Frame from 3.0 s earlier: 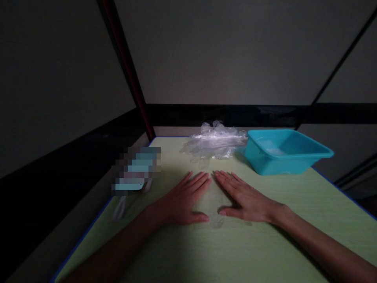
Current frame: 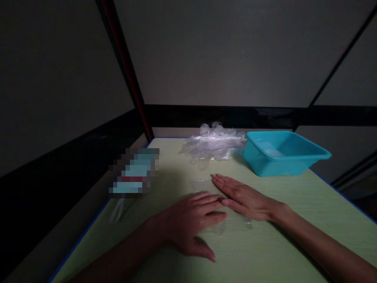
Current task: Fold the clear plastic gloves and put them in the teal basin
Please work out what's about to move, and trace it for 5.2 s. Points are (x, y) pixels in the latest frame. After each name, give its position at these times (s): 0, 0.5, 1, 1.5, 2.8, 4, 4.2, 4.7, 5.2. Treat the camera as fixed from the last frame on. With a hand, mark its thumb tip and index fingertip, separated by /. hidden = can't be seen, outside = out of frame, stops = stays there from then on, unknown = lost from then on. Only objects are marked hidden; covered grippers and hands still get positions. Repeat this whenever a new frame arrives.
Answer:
left hand: (218, 267)/(230, 217) (224, 273)/(233, 235) (201, 194)/(203, 179) (200, 200)/(200, 179) (189, 184)/(199, 174) (193, 195)/(199, 170) (194, 201)/(197, 171) (192, 191)/(190, 165) (191, 185)/(186, 162)
right hand: (223, 204)/(212, 181) (223, 206)/(213, 182) (223, 204)/(214, 180) (232, 202)/(222, 178) (234, 177)/(235, 180) (243, 193)/(245, 196) (245, 195)/(248, 200) (253, 207)/(255, 209) (244, 221)/(223, 180)

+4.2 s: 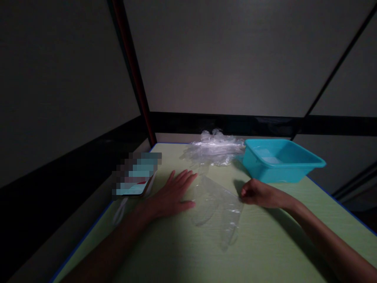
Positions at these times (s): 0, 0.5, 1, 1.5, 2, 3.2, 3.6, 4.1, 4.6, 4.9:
clear plastic glove: (217, 208) (216, 211) (213, 212) (213, 212) (212, 214) (210, 212) stops
left hand: (193, 205)/(197, 176) (192, 196)/(190, 170) (191, 190)/(187, 167) (189, 181)/(184, 166) (212, 203)/(206, 177) (216, 227)/(206, 188) (213, 228)/(205, 189) (212, 226)/(202, 185) (217, 245)/(212, 199) (216, 243)/(207, 197)
right hand: (244, 201)/(247, 206) (251, 213)/(253, 215) (242, 227)/(223, 185) (217, 215)/(210, 182) (211, 215)/(209, 184) (211, 214)/(210, 183) stops

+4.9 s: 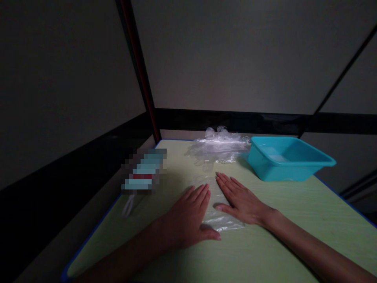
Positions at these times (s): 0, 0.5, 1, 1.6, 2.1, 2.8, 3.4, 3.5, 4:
left hand: (221, 237)/(212, 193) (215, 206)/(208, 179) (206, 211)/(199, 179) (200, 190)/(194, 169) (203, 170)/(221, 191) (196, 173)/(206, 194) (202, 169)/(219, 188) (201, 169)/(219, 188) (196, 169)/(215, 189)
right hand: (217, 210)/(216, 180) (217, 208)/(215, 179) (217, 208)/(215, 179) (219, 202)/(217, 177) (238, 174)/(226, 182) (240, 175)/(231, 187) (237, 175)/(225, 186) (236, 175)/(225, 186) (238, 177)/(229, 189)

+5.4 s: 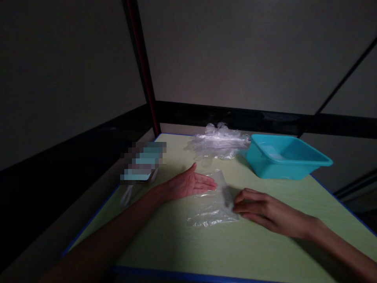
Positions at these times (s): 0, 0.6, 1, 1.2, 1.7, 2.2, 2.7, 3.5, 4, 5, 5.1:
left hand: (196, 162)/(215, 183) (195, 163)/(214, 183) (196, 163)/(215, 183) (196, 163)/(214, 183) (196, 163)/(214, 183) (215, 200)/(224, 186) (222, 223)/(229, 201) (208, 202)/(205, 176) (206, 205)/(199, 176) (193, 159)/(218, 179) (193, 159)/(217, 180)
right hand: (244, 218)/(233, 216) (254, 239)/(235, 220) (243, 258)/(220, 214) (224, 269)/(202, 215) (226, 274)/(199, 226) (252, 233)/(239, 224) (250, 243)/(237, 224) (211, 198)/(212, 175) (210, 198)/(213, 175) (230, 176)/(221, 166) (230, 174)/(220, 169)

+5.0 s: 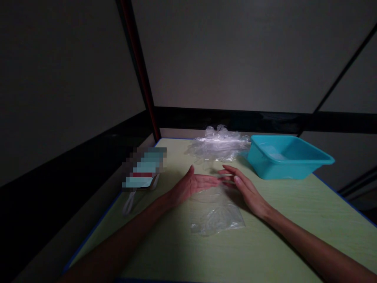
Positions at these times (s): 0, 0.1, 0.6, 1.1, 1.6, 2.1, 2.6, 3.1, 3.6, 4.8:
left hand: (195, 163)/(220, 183) (194, 163)/(220, 183) (197, 166)/(220, 188) (198, 167)/(220, 188) (198, 167)/(220, 187) (198, 168)/(220, 188) (198, 168)/(220, 189) (199, 171)/(220, 191) (214, 201)/(228, 195) (215, 207)/(231, 203)
right hand: (233, 178)/(223, 168) (233, 177)/(222, 172) (241, 199)/(238, 203) (253, 230)/(247, 230) (251, 232)/(248, 231) (251, 229)/(246, 227) (253, 227)/(238, 221) (242, 212)/(227, 205) (240, 210)/(227, 205) (238, 205)/(227, 203)

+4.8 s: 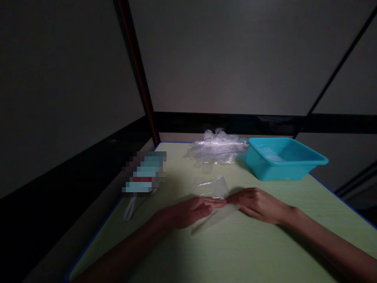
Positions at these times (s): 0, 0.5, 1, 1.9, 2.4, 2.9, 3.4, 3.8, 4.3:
clear plastic glove: (212, 204) (211, 193) (209, 190) (209, 187) (210, 187) (207, 187) (207, 187) (214, 187) (214, 189)
left hand: (215, 210)/(230, 205) (203, 182)/(220, 197) (197, 169)/(212, 181) (195, 169)/(210, 180) (194, 168)/(210, 179) (197, 167)/(214, 177) (189, 165)/(195, 172) (219, 193)/(216, 175) (224, 201)/(217, 179)
right hand: (238, 208)/(227, 205) (230, 192)/(241, 199) (225, 186)/(226, 180) (226, 184)/(229, 178) (228, 181)/(221, 175) (215, 198)/(213, 178) stops

